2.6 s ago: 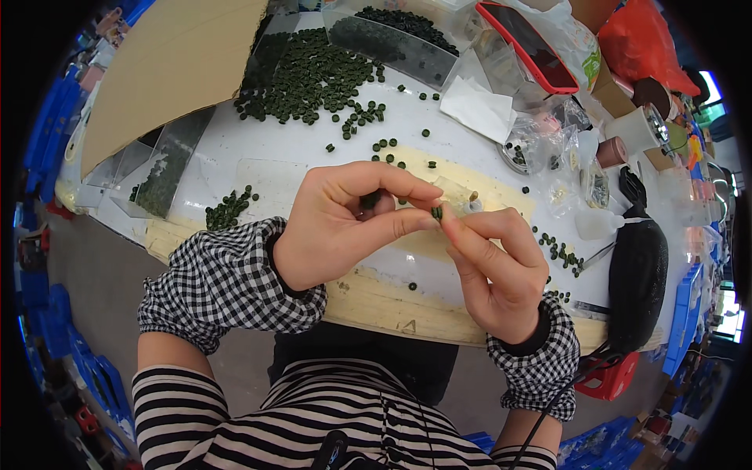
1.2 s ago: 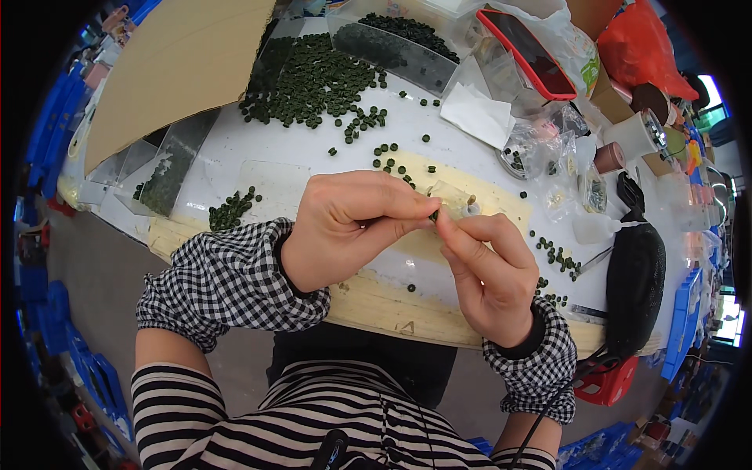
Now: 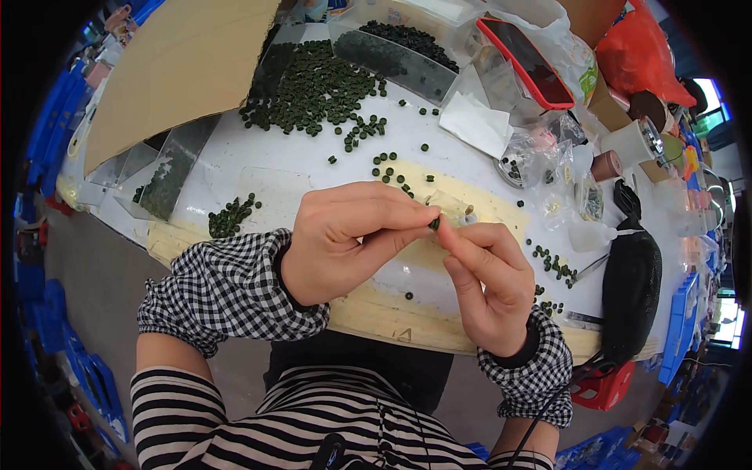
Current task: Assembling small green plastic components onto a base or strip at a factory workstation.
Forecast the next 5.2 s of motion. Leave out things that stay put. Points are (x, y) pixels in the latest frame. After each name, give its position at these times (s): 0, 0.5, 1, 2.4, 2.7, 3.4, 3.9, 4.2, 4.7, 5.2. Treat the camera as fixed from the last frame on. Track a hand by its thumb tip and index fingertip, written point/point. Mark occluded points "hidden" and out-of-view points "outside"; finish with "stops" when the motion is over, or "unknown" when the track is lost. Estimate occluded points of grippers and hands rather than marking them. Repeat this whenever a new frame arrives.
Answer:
small green plastic wheel: (435, 223) (447, 223) (447, 214) (434, 229) (433, 230) (401, 180) hidden hidden hidden hidden
small cluster of green plastic wheels: (390, 172) (390, 172) (390, 172) (390, 172) (390, 172) (390, 172) (395, 185) (376, 119) hidden hidden
left hand: (410, 232)/(431, 212) (400, 241)/(444, 218) (413, 232)/(446, 207) (410, 244)/(427, 221) (411, 244)/(428, 223) (397, 192)/(394, 181) (397, 232)/(404, 210) (376, 138)/(382, 127) (419, 183)/(444, 172) (365, 145)/(378, 129)
right hand: (443, 262)/(438, 223) (449, 263)/(448, 221) (459, 255)/(453, 213) (448, 261)/(446, 220) (449, 260)/(447, 219) (490, 242)/(495, 203) (509, 225)/(512, 192) (504, 226)/(509, 194) (508, 223)/(510, 192) (505, 213)/(506, 183)

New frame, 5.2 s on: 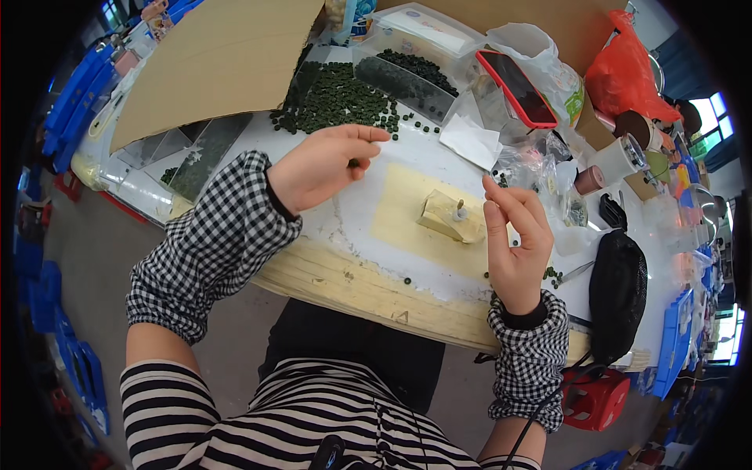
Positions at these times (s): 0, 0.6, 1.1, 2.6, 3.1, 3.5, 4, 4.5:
needle tool with tan handle: (461, 206) (461, 206) (495, 190) (469, 212) (465, 214) (475, 211) (461, 204) hidden
small green plastic wheel: hidden hidden (436, 221) (432, 224) (432, 224) (431, 223) (431, 215) (430, 205)
left hand: (374, 152)/(385, 141) (431, 242)/(444, 247) (421, 215)/(447, 217) (426, 238)/(436, 223) (427, 239)/(436, 221) (425, 236)/(436, 220) (422, 230)/(438, 202) (422, 222)/(430, 200)
right hand: (488, 207)/(487, 181) (471, 202)/(478, 190) (498, 198)/(506, 187) (465, 216)/(471, 209) (458, 217)/(468, 211) (471, 212)/(481, 208) (469, 213)/(475, 202) (446, 231)/(441, 201)

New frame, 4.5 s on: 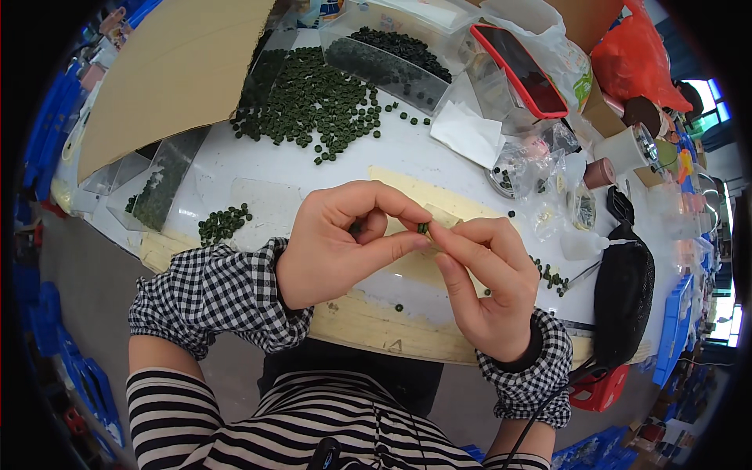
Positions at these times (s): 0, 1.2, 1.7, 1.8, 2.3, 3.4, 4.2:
left hand: (414, 247)/(423, 221) (405, 236)/(418, 219) stops

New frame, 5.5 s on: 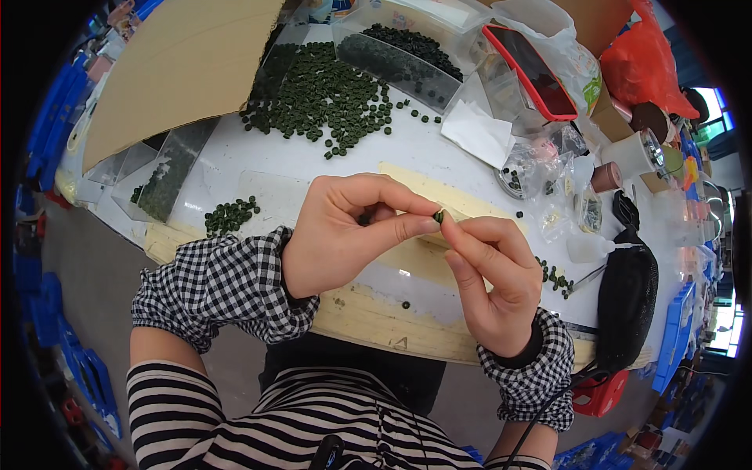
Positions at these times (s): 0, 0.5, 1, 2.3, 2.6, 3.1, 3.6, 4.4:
needle tool with tan handle: hidden hidden (469, 223) (499, 241) (486, 244) (482, 244) (483, 222) (472, 222)
small green plastic wheel: (438, 216) (398, 179) (394, 185) (394, 185) (394, 185) (394, 185) hidden hidden
small green plastic wheel: hidden hidden hidden (437, 250) (438, 254) (439, 254) (432, 234) (432, 222)
left hand: (417, 229)/(427, 213) (389, 180)/(394, 169) (368, 154)/(385, 128) (424, 267)/(448, 241) (423, 270)/(449, 246) (424, 269)/(449, 246) (423, 250)/(430, 223) (418, 241)/(429, 212)
right hand: (447, 256)/(445, 218) (503, 215)/(505, 189) (474, 231)/(483, 218) (497, 241)/(494, 225) (481, 246)/(482, 230) (477, 245)/(479, 230) (492, 220)/(501, 214) (448, 261)/(442, 223)

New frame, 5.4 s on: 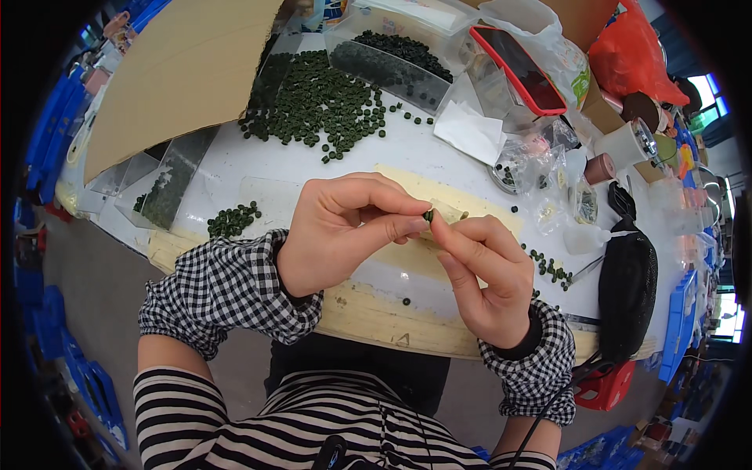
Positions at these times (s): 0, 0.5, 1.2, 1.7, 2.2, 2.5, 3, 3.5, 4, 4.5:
small green plastic wheel: (428, 216) (427, 218) (431, 218) (432, 217) (430, 221) (428, 223) (432, 218) (430, 219) (388, 163) hidden
left hand: (409, 225)/(424, 210) (409, 226)/(423, 213) (413, 230)/(430, 205) (411, 228)/(427, 207) (404, 227)/(428, 216) (405, 226)/(426, 217) (407, 225)/(425, 211) (406, 225)/(424, 213) (381, 157)/(389, 144) (264, 151)/(274, 134)
right hand: (440, 257)/(431, 216) (439, 257)/(429, 219) (445, 255)/(438, 216) (445, 254)/(438, 216) (443, 255)/(434, 216) (442, 256)/(432, 217) (444, 254)/(437, 214) (440, 256)/(434, 216) (483, 228)/(482, 212) (449, 319)/(437, 301)

